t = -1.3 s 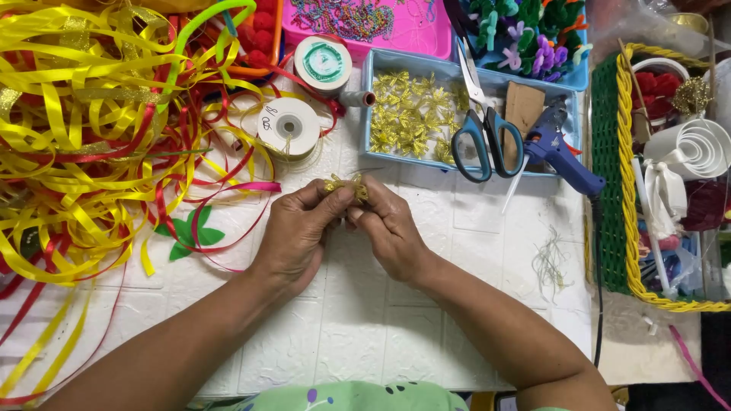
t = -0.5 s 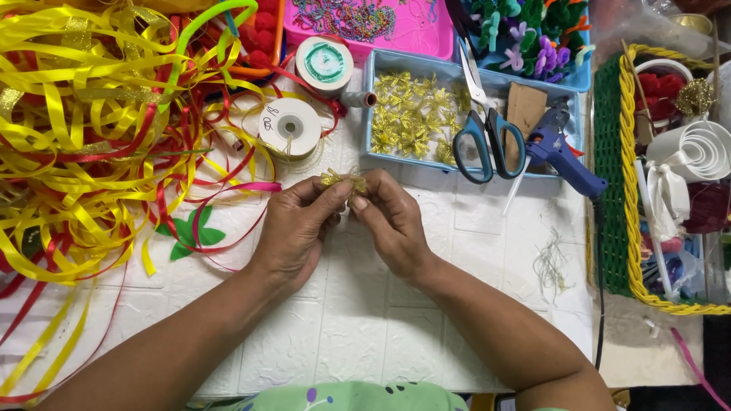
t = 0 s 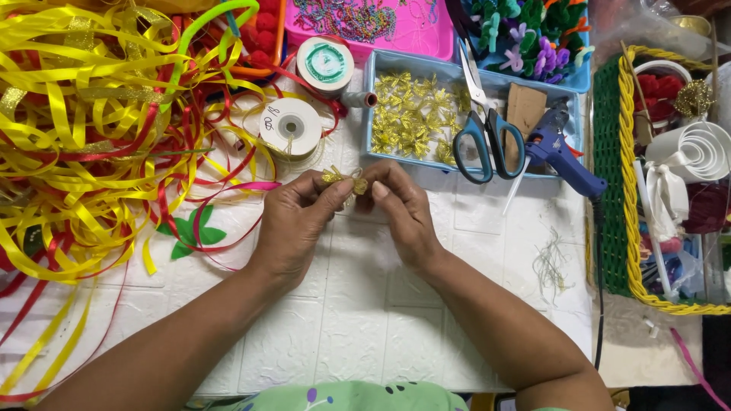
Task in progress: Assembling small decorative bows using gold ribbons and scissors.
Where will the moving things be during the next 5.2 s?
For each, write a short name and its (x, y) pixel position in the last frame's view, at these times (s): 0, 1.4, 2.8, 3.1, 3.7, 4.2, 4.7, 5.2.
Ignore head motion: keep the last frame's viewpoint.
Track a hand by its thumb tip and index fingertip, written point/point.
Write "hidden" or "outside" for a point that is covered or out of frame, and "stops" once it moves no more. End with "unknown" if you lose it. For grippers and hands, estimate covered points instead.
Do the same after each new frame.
small gold ribbon bow: (345, 180) (355, 197) (361, 192) (365, 199) (365, 188) (369, 194) (389, 195) (394, 173)
left hand: (350, 183)/(344, 195) (361, 205)/(352, 215) (350, 186)/(349, 184) (359, 196)/(360, 193) (358, 193)/(357, 188) (364, 198)/(360, 173) (377, 193)/(381, 188) (395, 185)/(390, 162)
right hand: (374, 184)/(357, 190) (372, 189)/(370, 199) (372, 184)/(365, 189) (371, 184)/(366, 188) (383, 177)/(376, 182) (377, 188)/(373, 190) (396, 172)/(390, 177) (405, 160)/(405, 161)

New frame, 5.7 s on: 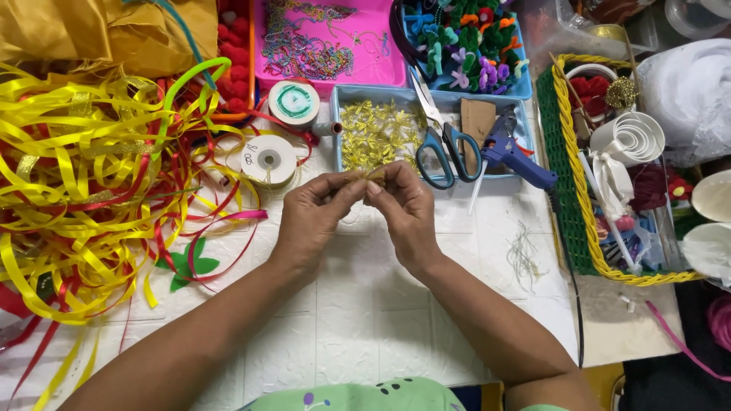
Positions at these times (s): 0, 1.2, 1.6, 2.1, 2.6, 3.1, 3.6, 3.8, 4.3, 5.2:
small gold ribbon bow: (367, 179) (351, 180) (354, 181) (352, 183) (353, 184) (352, 183) (353, 185) (354, 187) (352, 189) (345, 192)
blue and black scissors: (437, 123) (439, 152) (403, 212) (382, 218) (383, 216) (383, 213) (383, 216) (383, 217) (387, 223) (389, 233)
left hand: (366, 179)/(364, 172) (346, 169)/(343, 162) (351, 172)/(352, 163) (351, 172)/(352, 164) (347, 174)/(348, 167) (349, 171)/(349, 166) (348, 173)/(349, 166) (350, 176)/(350, 170) (349, 182)/(350, 176) (347, 188)/(345, 173)
right hand: (372, 183)/(370, 182) (452, 211)/(461, 167) (416, 254)/(387, 253) (385, 249)/(376, 257) (384, 249)/(386, 259) (384, 246)/(387, 254) (381, 250)/(386, 256) (382, 250)/(386, 257) (390, 254)/(396, 263) (392, 277)/(391, 280)

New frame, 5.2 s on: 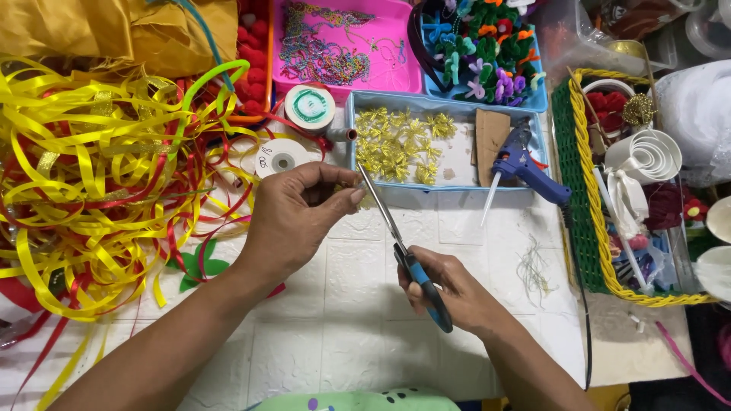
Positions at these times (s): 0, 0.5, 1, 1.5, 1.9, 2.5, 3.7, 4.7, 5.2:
small gold ribbon bow: (358, 200) (350, 200) (350, 222) (351, 231) (352, 229) (352, 227) (348, 223) (358, 168) (383, 163)
blue and black scissors: (400, 243) (402, 244) (434, 258) (432, 260) (438, 256) (438, 251) (458, 252) (455, 137) (452, 139)
left hand: (360, 196)/(358, 180) (354, 197)/(357, 185) (349, 216)/(369, 160) (353, 228)/(385, 164) (350, 226)/(388, 170) (352, 221)/(389, 167) (352, 218)/(380, 161) (357, 175)/(363, 124) (377, 170)/(388, 119)
right hand: (401, 288)/(399, 289) (406, 285)/(401, 288) (453, 296)/(450, 297) (459, 299)/(460, 295) (461, 294)/(469, 288) (460, 287)/(469, 283) (478, 294)/(481, 288) (449, 172)/(465, 166) (446, 162)/(440, 155)

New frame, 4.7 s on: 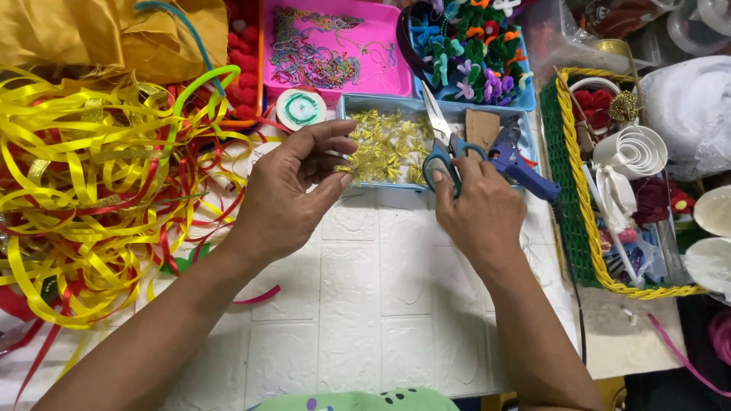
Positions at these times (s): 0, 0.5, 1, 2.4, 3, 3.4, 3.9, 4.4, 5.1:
small gold ribbon bow: (348, 169) (372, 164) (380, 154) (391, 163) (388, 160) (371, 151) (362, 153) (358, 144) (367, 144)
left hand: (348, 176)/(352, 125) (367, 170)/(376, 120) (376, 167)/(388, 130) (383, 168)/(382, 155) (378, 164)/(375, 155) (360, 146)/(359, 143) (354, 144)/(353, 144) (343, 139)/(350, 122) (344, 130)/(344, 110)
right hand: (440, 172)/(455, 165) (436, 161)/(430, 154) (388, 166)/(404, 177) (386, 173)/(401, 188) (381, 172)/(382, 180) (410, 140)/(389, 130) (369, 162)/(365, 170) (379, 151)/(400, 97) (370, 157)/(364, 159)

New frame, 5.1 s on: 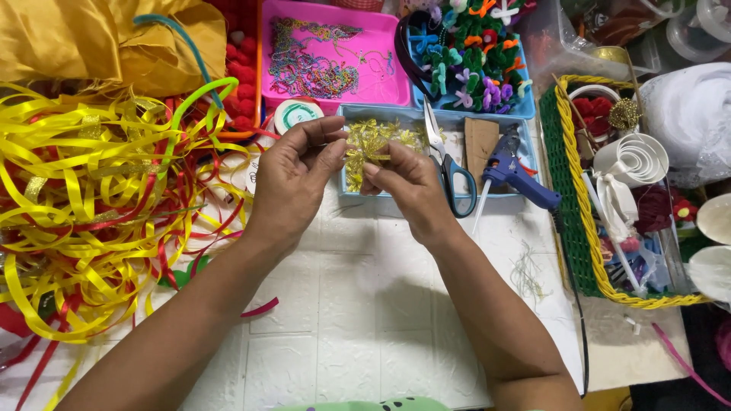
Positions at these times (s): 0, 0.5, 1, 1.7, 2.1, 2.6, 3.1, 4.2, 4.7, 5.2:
small gold ribbon bow: (365, 154) (366, 160) (374, 167) (377, 178) (378, 162) (376, 171) (377, 182) (372, 162) (367, 158) (371, 169)
left hand: (342, 141)/(343, 120) (352, 159)/(353, 157) (357, 157)/(362, 161) (364, 167)/(368, 170) (370, 166)/(370, 144) (366, 178)/(361, 149) (363, 177)/(364, 160) (357, 157)/(359, 153) (356, 162)/(355, 145) (368, 177)/(373, 155)
right hand: (369, 166)/(363, 169) (363, 171)/(356, 169) (380, 183)/(368, 179) (378, 189)/(364, 183) (380, 177)/(365, 170) (376, 184)/(369, 189) (382, 194)/(376, 197) (379, 168)/(370, 173) (369, 180)/(365, 181) (379, 181)/(368, 183)

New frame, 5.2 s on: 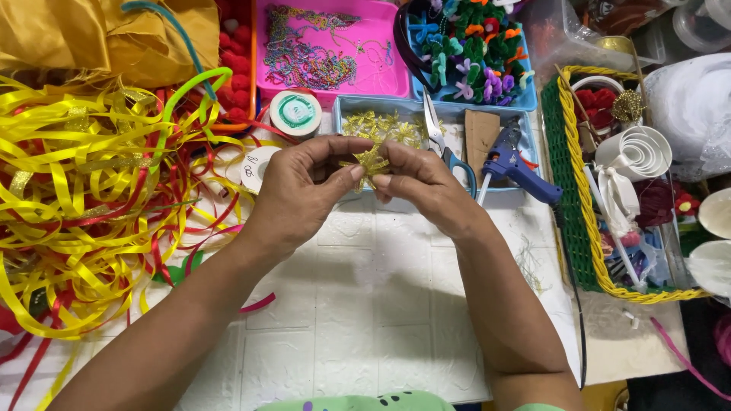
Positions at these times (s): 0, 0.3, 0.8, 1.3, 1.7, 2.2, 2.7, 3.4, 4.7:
left hand: (366, 171)/(371, 149) (368, 175)/(372, 160) (364, 163)/(364, 158) (359, 160)/(357, 150) (359, 159)/(355, 132) (365, 178)/(366, 140) (355, 176)/(358, 136) (373, 177)/(363, 140) (354, 170)/(354, 173)
right hand: (377, 176)/(366, 177) (378, 172)/(374, 174) (378, 168)/(375, 172) (380, 163)/(374, 168) (386, 155)/(379, 160) (380, 157)/(375, 164) (379, 155)/(371, 152) (384, 148)/(380, 151) (378, 154)/(371, 164)

